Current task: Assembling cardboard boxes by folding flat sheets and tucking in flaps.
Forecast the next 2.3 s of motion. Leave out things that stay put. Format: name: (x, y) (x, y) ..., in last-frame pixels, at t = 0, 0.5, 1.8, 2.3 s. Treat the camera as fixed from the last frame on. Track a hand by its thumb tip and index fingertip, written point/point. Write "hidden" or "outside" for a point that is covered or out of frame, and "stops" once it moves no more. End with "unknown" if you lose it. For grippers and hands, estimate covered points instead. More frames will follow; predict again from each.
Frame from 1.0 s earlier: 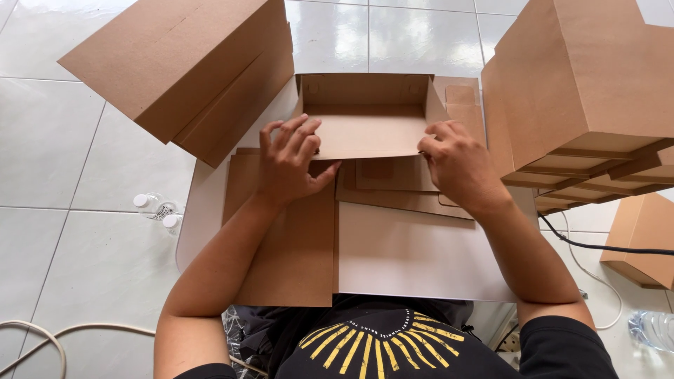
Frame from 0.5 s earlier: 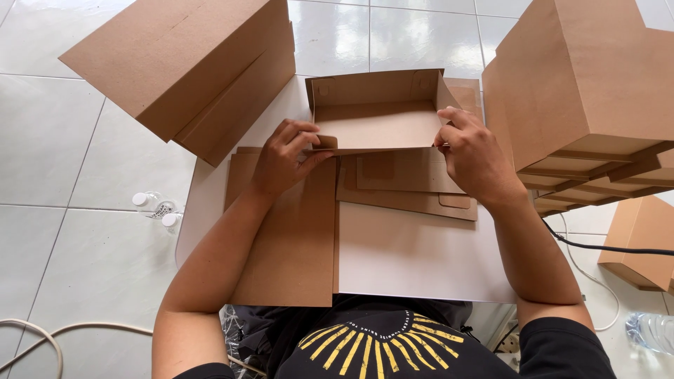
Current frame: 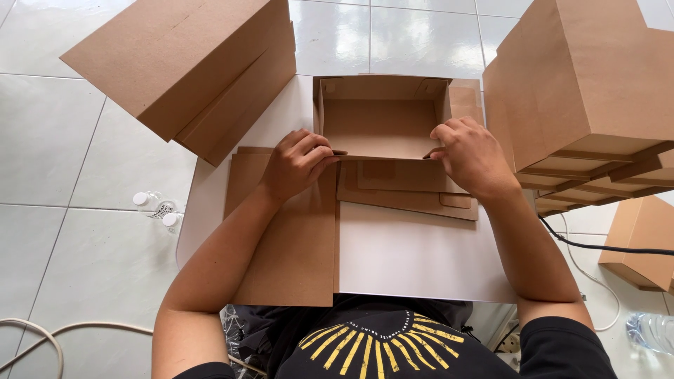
left hand: (335, 154)/(330, 156) (346, 166)/(345, 164) (364, 195)/(360, 173) (363, 173)/(365, 162)
right hand: (434, 157)/(439, 141) (423, 158)/(422, 160) (366, 181)/(366, 178) (365, 185)/(370, 181)

